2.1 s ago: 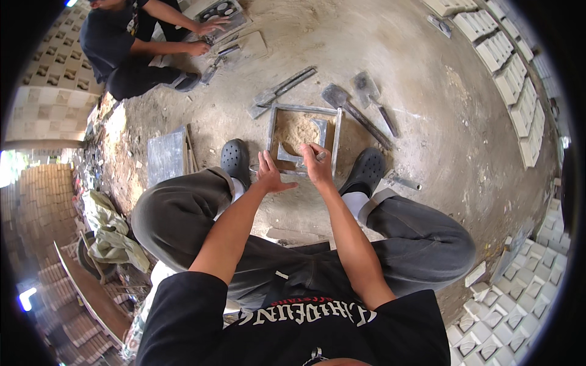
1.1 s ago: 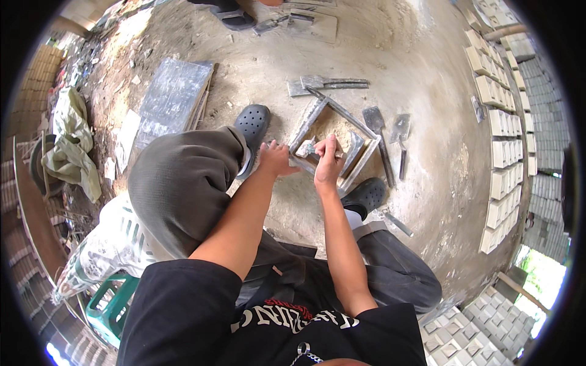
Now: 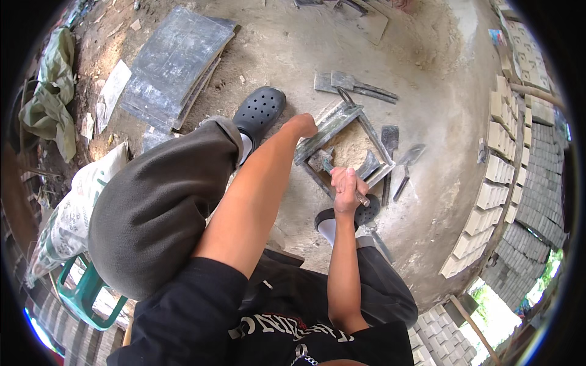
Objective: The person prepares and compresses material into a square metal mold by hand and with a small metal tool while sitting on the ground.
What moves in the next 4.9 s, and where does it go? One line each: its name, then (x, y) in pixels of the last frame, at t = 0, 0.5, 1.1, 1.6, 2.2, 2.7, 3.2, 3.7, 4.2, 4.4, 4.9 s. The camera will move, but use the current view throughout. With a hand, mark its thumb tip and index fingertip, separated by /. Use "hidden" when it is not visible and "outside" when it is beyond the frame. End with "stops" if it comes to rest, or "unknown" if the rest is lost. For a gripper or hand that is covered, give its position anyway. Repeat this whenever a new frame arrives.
small metal tamping tool with green handle: (338, 176) (331, 174) (335, 164) (333, 161) (334, 163) (339, 164) (336, 166) (342, 161) (342, 163) stops
left hand: (303, 132)/(303, 131) (306, 132)/(302, 134) (295, 176)/(288, 134) (289, 158)/(287, 156) (290, 169)/(300, 131) (298, 172)/(302, 130) (296, 174)/(301, 136) (293, 172)/(299, 134) (293, 174)/(298, 133) stops
right hand: (350, 168)/(340, 187) (349, 167)/(340, 188) (353, 148)/(337, 168) (347, 144)/(331, 161) (349, 146)/(331, 162) (355, 145)/(340, 162) (353, 150)/(337, 166) (357, 144)/(339, 160) (354, 142)/(339, 163) (352, 145)/(338, 165) (350, 149)/(336, 168)

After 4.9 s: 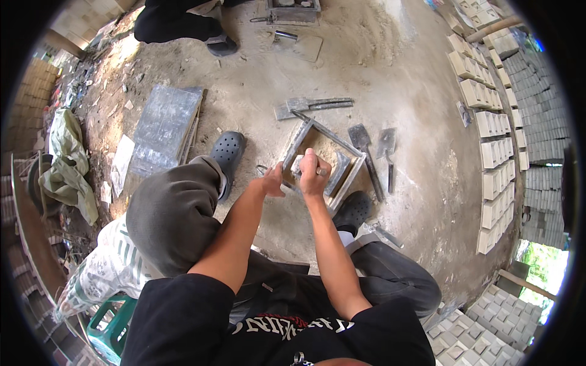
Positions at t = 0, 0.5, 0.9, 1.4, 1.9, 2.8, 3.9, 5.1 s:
small metal tamping tool with green handle: (307, 167) (300, 165) (308, 174) (307, 167) (302, 168) (305, 173) (315, 187) (315, 185)
right hand: (309, 150)/(305, 171) (306, 149)/(300, 168) (307, 156)/(303, 174) (314, 153)/(311, 172) (309, 155)/(305, 173) (315, 159)/(310, 178) (306, 173)/(306, 185) (311, 173)/(309, 186)

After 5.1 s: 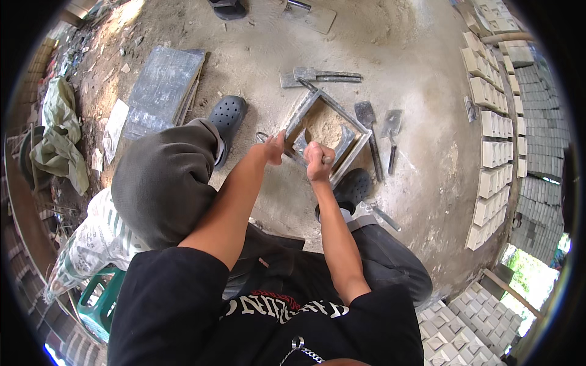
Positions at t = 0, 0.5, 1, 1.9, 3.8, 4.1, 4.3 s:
small metal tamping tool with green handle: (319, 156) (313, 152) (328, 159) (323, 160) (317, 123) (326, 115) (328, 112)
right hand: (315, 144)/(312, 158) (311, 139)/(312, 156) (320, 146)/(319, 161) (317, 145)/(319, 161) (338, 106)/(325, 123) (348, 97)/(335, 112) (343, 96)/(334, 110)

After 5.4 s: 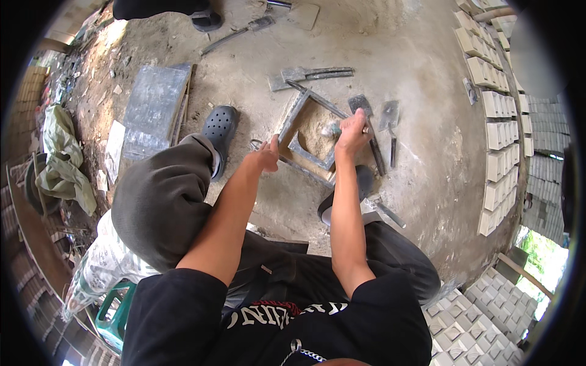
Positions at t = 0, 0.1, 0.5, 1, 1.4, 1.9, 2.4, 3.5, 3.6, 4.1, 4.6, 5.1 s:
small metal tamping tool with green handle: (344, 130) (347, 140) (326, 137) (325, 118) (325, 117) (323, 111) (338, 115) (337, 115) (334, 112) (335, 112) (316, 123) (313, 130)
right hand: (361, 110)/(352, 127) (358, 119)/(348, 136) (342, 117)/(327, 131) (339, 103)/(332, 121) (348, 103)/(340, 120) (334, 92)/(328, 108) (364, 107)/(353, 120) (359, 105)/(350, 119) (351, 100)/(343, 114) (356, 98)/(349, 115) (332, 104)/(325, 123) (322, 109)/(309, 124)

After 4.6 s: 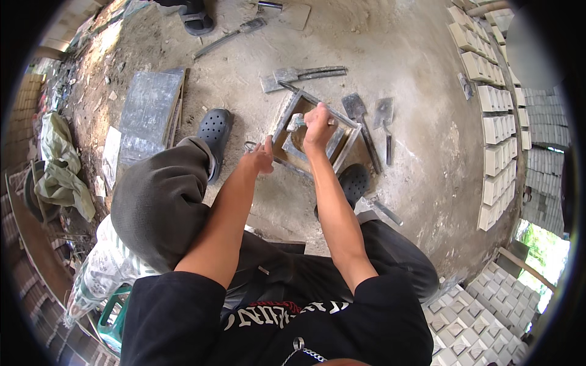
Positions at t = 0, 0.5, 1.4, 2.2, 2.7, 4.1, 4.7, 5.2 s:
small metal tamping tool with green handle: (309, 122) (306, 129) (288, 150) (314, 137) (317, 126) (331, 104) (383, 163) (367, 174)
left hand: (269, 165)/(268, 135) (270, 163)/(271, 135) (266, 164)/(267, 137) (270, 166)/(269, 136) (271, 169)/(270, 137) (267, 168)/(267, 138) (293, 147)/(285, 122) (308, 133)/(303, 107)
right hand: (325, 103)/(318, 122) (314, 107)/(301, 124) (295, 136)/(287, 155) (326, 120)/(313, 134) (331, 112)/(328, 131) (338, 86)/(340, 105) (414, 156)/(404, 168) (381, 190)/(377, 188)

